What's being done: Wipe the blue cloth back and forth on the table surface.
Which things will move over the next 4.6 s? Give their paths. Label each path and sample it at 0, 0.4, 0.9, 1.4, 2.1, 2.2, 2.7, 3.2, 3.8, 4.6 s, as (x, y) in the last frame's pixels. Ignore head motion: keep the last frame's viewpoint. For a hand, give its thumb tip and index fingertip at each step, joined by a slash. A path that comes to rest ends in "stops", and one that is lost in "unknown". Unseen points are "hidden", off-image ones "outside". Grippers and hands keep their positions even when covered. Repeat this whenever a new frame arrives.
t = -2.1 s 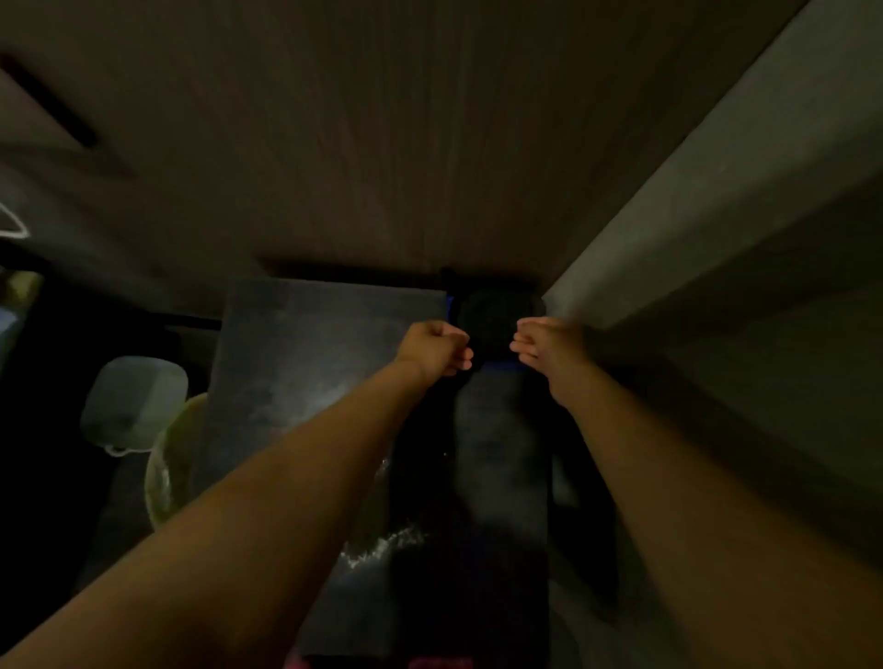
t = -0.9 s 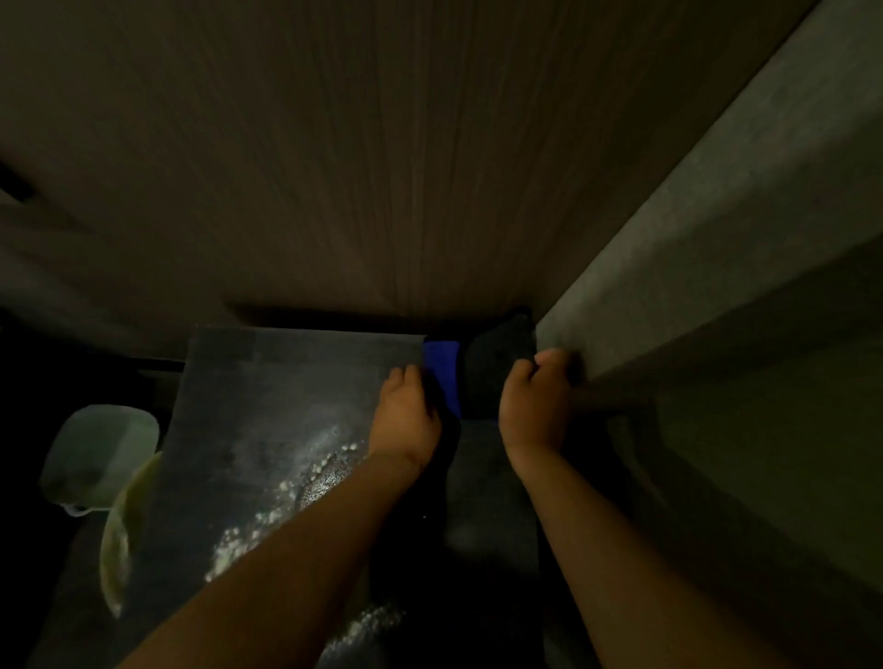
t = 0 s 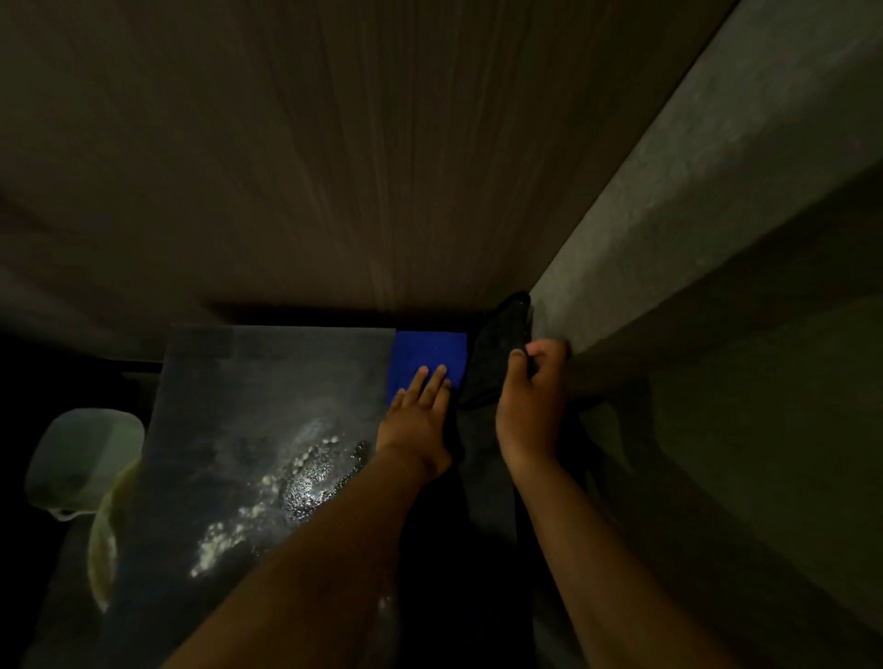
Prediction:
blue cloth: (428, 370) (383, 364) (352, 364) (348, 362) (357, 363) (355, 361) (270, 357) (176, 349) (160, 349) (153, 433)
black cloth: (497, 353) (469, 349) (460, 363) stops
left hand: (456, 444)/(446, 369) (408, 439)/(401, 365) (389, 439)/(371, 365) (392, 433)/(375, 359) (392, 436)/(372, 360) (393, 436)/(372, 360) (318, 426)/(291, 352) (238, 412)/(210, 345) (224, 418)/(203, 344) (226, 508)/(203, 422)
right hand: (518, 347)/(523, 347) (497, 344)/(499, 340) (489, 372)/(508, 360) (382, 399)/(373, 345) (378, 414)/(377, 355) (378, 414)/(374, 355) (296, 403)/(295, 351) (210, 397)/(214, 342) (197, 398)/(201, 343) (205, 484)/(206, 417)

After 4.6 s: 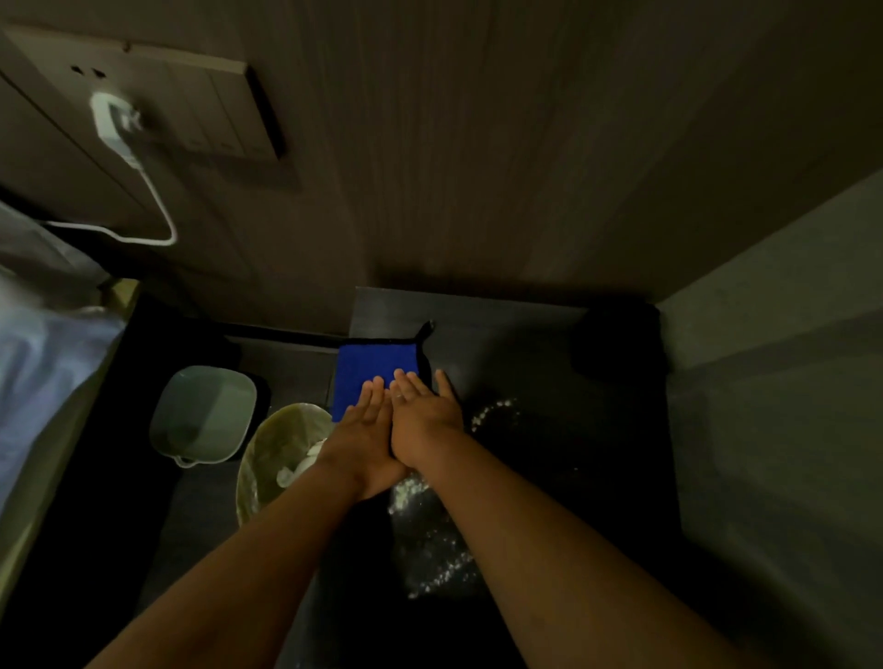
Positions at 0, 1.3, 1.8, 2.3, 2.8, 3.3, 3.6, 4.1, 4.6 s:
blue cloth: (377, 379) (546, 402) (553, 424) (633, 426) (643, 435) (642, 457) (639, 458) (618, 456) (504, 448)
left hand: (432, 453)/(394, 376) (598, 487)/(557, 403) (613, 506)/(569, 425) (692, 516)/(649, 430) (704, 528)/(662, 441) (699, 559)/(656, 467) (690, 555)/(653, 468) (654, 548)/(629, 463) (549, 539)/(515, 454)
right hand: (398, 432)/(391, 373) (562, 442)/(555, 398) (573, 466)/(563, 418) (650, 464)/(639, 424) (664, 486)/(649, 434) (661, 510)/(647, 460) (661, 513)/(643, 460) (632, 516)/(623, 454) (515, 499)/(510, 444)

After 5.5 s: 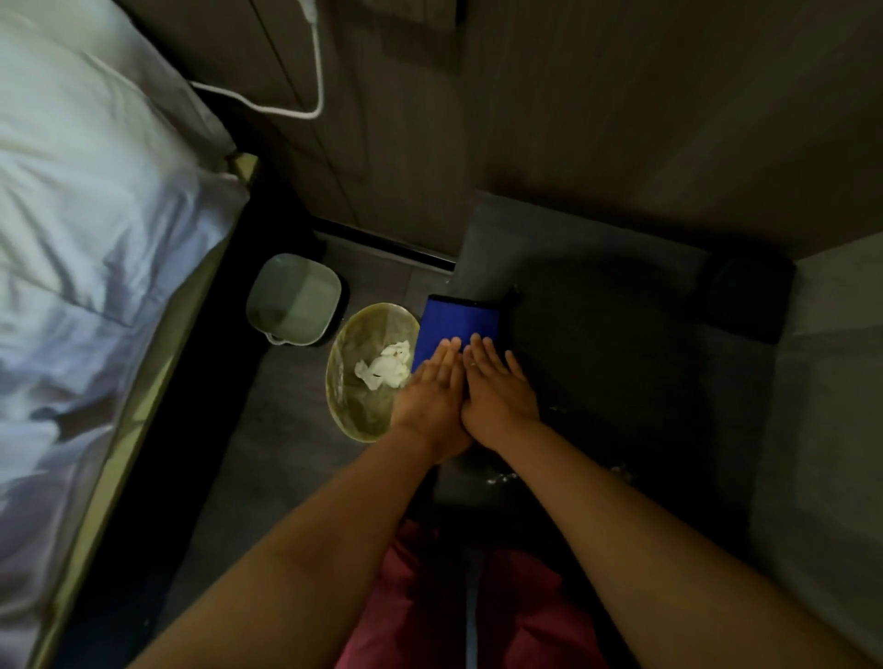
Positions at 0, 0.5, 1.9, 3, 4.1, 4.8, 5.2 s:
blue cloth: (457, 338) (450, 334) (558, 409) (724, 462) (707, 493) (620, 475) (532, 456)
left hand: (480, 416)/(466, 341) (473, 414)/(449, 341) (584, 500)/(573, 415) (751, 564)/(741, 472) (720, 569)/(715, 504) (621, 559)/(617, 488) (537, 533)/(535, 467)
right hand: (457, 384)/(466, 335) (444, 383)/(444, 331) (563, 453)/(565, 401) (730, 503)/(731, 460) (707, 555)/(715, 495) (624, 543)/(625, 477) (530, 521)/(538, 461)

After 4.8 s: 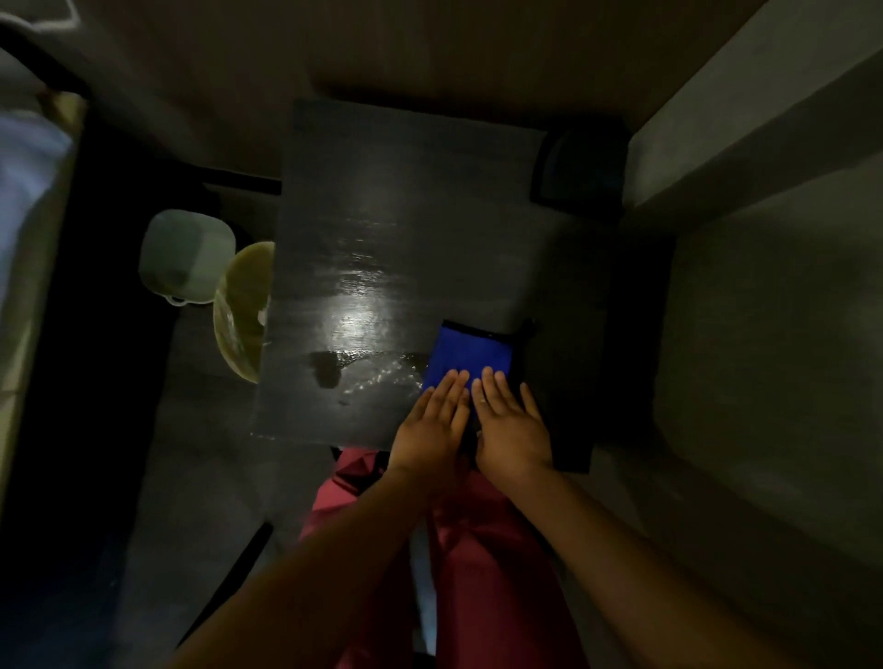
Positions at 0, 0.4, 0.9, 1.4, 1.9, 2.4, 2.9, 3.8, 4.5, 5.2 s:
blue cloth: (469, 366) (381, 360) (261, 304) (267, 318) (274, 390) (313, 387) (518, 386) (583, 377) (545, 434) (455, 434)
left hand: (472, 441)/(468, 378) (389, 429)/(385, 370) (259, 379)/(265, 315) (269, 407)/(271, 334) (280, 476)/(284, 402) (324, 474)/(327, 401) (519, 469)/(527, 394) (591, 459)/(592, 391) (528, 522)/(539, 449) (432, 498)/(447, 439)
right hand: (471, 427)/(475, 368) (380, 419)/(391, 365) (257, 355)/(278, 308) (263, 382)/(278, 320) (270, 463)/(292, 391) (317, 452)/(331, 391) (520, 441)/(533, 389) (590, 418)/(583, 369) (566, 481)/(548, 423) (467, 481)/(447, 435)

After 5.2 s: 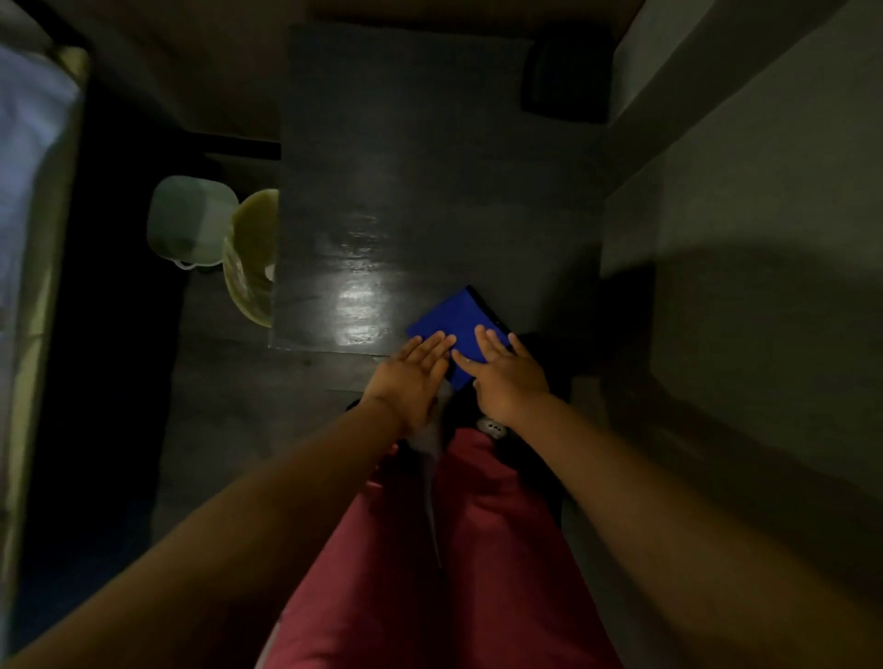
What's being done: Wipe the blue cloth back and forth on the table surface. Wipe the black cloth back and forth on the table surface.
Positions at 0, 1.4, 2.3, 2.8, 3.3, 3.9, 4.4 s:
blue cloth: (461, 334) (334, 244) (434, 130) (486, 144) (550, 167) (545, 169) (548, 162)
left hand: (443, 393)/(454, 339) (329, 308)/(333, 244) (447, 188)/(438, 129) (520, 203)/(494, 149) (574, 224)/(558, 169) (588, 232)/(580, 169) (558, 210)/(557, 184)
right hand: (476, 376)/(454, 338) (356, 299)/(335, 259) (458, 170)/(433, 142) (518, 161)/(486, 155) (578, 143)/(558, 148) (608, 94)/(612, 100) (593, 49)/(604, 61)

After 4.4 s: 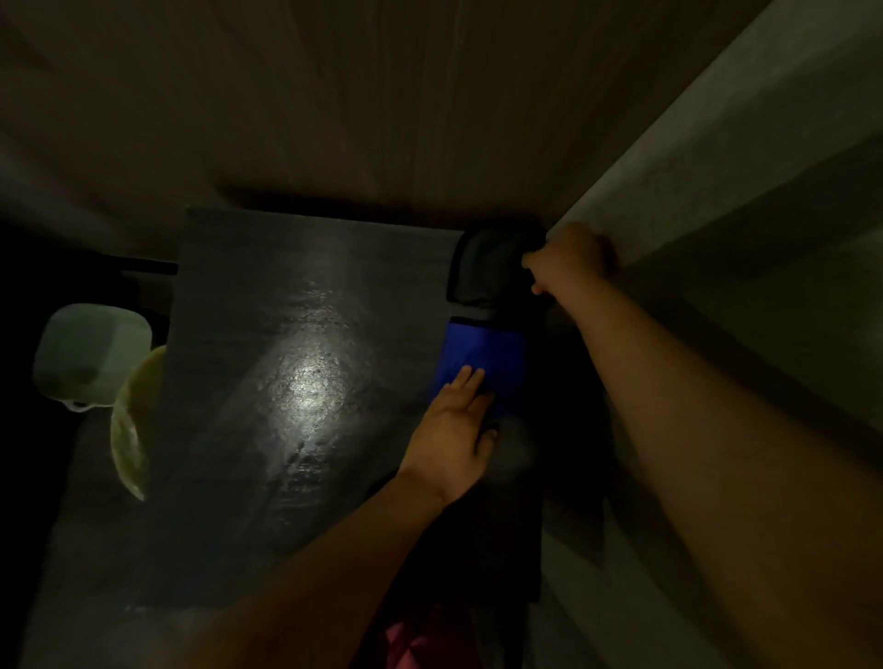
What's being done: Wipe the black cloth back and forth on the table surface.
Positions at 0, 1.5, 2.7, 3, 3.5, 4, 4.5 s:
blue cloth: (481, 364) (465, 315) (492, 272) stops
black cloth: (494, 269) (499, 341) (510, 258) (499, 253) (410, 224) (400, 271) (406, 265)
left hand: (492, 428)/(492, 388) (477, 418)/(476, 364) (475, 279)/(472, 307) (457, 246)/(449, 271) (370, 221)/(369, 222) (348, 289)/(334, 271) (433, 349)/(417, 268)
right hand: (523, 255)/(536, 264) (481, 403)/(487, 354) (522, 273)/(526, 291) (520, 252)/(522, 270) (433, 177)/(443, 200) (449, 315)/(449, 331) (421, 325)/(419, 264)

